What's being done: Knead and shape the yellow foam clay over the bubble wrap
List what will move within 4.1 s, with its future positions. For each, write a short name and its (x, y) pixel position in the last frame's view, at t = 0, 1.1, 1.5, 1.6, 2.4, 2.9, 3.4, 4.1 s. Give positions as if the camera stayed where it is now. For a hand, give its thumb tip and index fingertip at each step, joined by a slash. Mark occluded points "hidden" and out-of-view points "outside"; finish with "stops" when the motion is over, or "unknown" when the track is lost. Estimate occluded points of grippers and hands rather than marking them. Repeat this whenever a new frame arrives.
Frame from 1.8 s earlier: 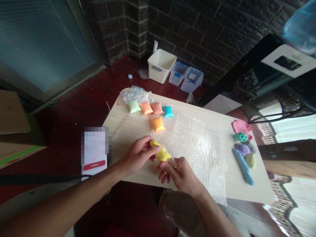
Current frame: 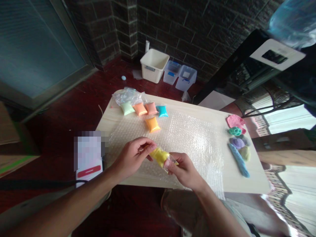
yellow foam clay with clear wrapper: (160, 156) (163, 147) (166, 151) (165, 150) (161, 148) (169, 148) (172, 153) (167, 140)
left hand: (157, 146)/(156, 149) (158, 150)/(159, 144) (161, 151)/(161, 150) (160, 152)/(159, 150) (162, 157)/(161, 152) (171, 167)/(169, 151) (170, 167)/(168, 154) (168, 151)/(166, 150)
right hand: (163, 162)/(168, 172) (173, 152)/(172, 162) (178, 146)/(177, 171) (176, 144)/(170, 158) (159, 162)/(166, 173) (166, 164)/(160, 172) (164, 176)/(163, 172) (167, 150)/(168, 159)

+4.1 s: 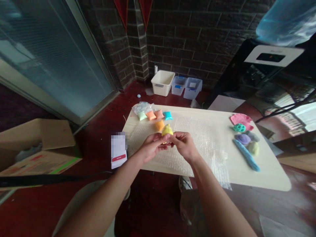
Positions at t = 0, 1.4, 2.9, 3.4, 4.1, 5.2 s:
left hand: (168, 137)/(168, 140) (172, 142)/(168, 143) (166, 138)/(164, 142) (169, 141)/(161, 142) (167, 141)/(166, 141) (167, 136)/(164, 140)
right hand: (166, 134)/(169, 144) (167, 140)/(164, 142) (163, 141)/(164, 143) (163, 140)/(162, 142) (163, 141)/(166, 144) (164, 138)/(163, 141)

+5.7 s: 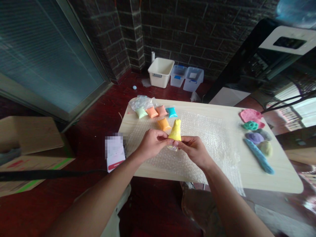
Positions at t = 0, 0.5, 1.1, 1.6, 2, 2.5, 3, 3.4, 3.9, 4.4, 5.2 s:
yellow foam clay with clear wrapper: (176, 131) (177, 131) (176, 135) (179, 139) (176, 134) (172, 134) (174, 134) (173, 137) (174, 138) (173, 138) (170, 135)
left hand: (176, 141)/(171, 144) (177, 143)/(174, 142) (179, 149)/(166, 148) (173, 144)/(175, 146) (176, 146)/(177, 140) (178, 143)/(173, 138) (180, 144)/(177, 138) (178, 140)/(175, 137) (178, 142)/(176, 137) (177, 140)/(175, 137) (174, 133)/(171, 133)
right hand: (173, 144)/(170, 144) (173, 144)/(173, 146) (173, 148)/(176, 155) (173, 146)/(178, 148) (171, 147)/(179, 150) (171, 147)/(175, 154) (170, 147)/(177, 153) (169, 151)/(172, 157) (168, 151)/(176, 154) (168, 152)/(174, 155) (169, 148)/(169, 151)

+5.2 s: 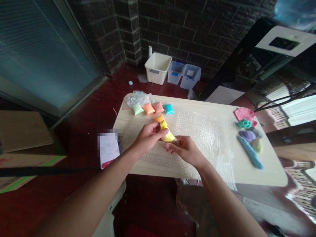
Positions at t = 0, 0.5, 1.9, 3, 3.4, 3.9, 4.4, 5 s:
yellow foam clay with clear wrapper: (166, 132) (173, 128) (173, 128) (168, 130) (167, 129) (164, 126) (169, 132) (163, 128)
left hand: (171, 130)/(167, 130) (173, 132)/(172, 128) (177, 139)/(172, 134) (169, 128)/(170, 130) (169, 127)/(169, 130) (167, 126)/(167, 125) (173, 134)/(172, 131) (167, 125)/(167, 125)
right hand: (165, 145)/(166, 148) (172, 141)/(177, 144) (169, 144)/(171, 143) (166, 144)/(169, 150) (169, 140)/(164, 149) (173, 136)/(170, 138) (172, 137)/(172, 139) (170, 138)/(170, 142)

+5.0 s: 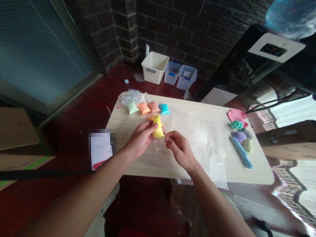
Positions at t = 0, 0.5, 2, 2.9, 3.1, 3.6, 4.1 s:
yellow foam clay with clear wrapper: (158, 128) (161, 130) (164, 126) (165, 126) (161, 131) (170, 131) (167, 126)
left hand: (162, 125)/(162, 125) (163, 125)/(164, 126) (168, 138)/(164, 139) (170, 140)/(163, 140) (170, 138)/(161, 142) (170, 137)/(168, 140) (170, 140)/(165, 142)
right hand: (165, 138)/(165, 142) (161, 142)/(169, 148) (165, 137)/(165, 145) (164, 141)/(161, 142) (167, 140)/(166, 143) (163, 141)/(164, 138) (165, 139)/(161, 142)

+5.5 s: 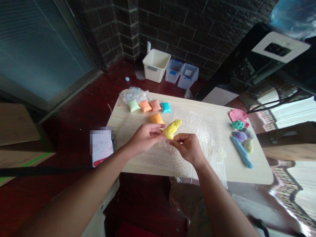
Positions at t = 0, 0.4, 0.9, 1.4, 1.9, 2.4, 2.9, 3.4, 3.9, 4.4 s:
yellow foam clay with clear wrapper: (171, 129) (163, 135) (160, 133) (158, 131) (157, 131) (159, 132) (163, 122) (160, 121) (168, 135) (174, 134)
left hand: (167, 138)/(168, 128) (171, 134)/(170, 136) (167, 128)/(165, 131) (165, 125)/(164, 126) (164, 124)/(162, 125) (165, 124)/(161, 124) (170, 132)/(168, 118) (171, 133)/(168, 127) (173, 145)/(169, 146) (172, 143)/(167, 148)
right hand: (166, 141)/(172, 147) (164, 147)/(169, 153) (165, 143)/(166, 149) (163, 143)/(165, 146) (160, 147)/(163, 153) (162, 148)/(170, 152) (171, 135)/(170, 145) (168, 135)/(165, 143) (170, 136)/(167, 134) (177, 130)/(174, 135)

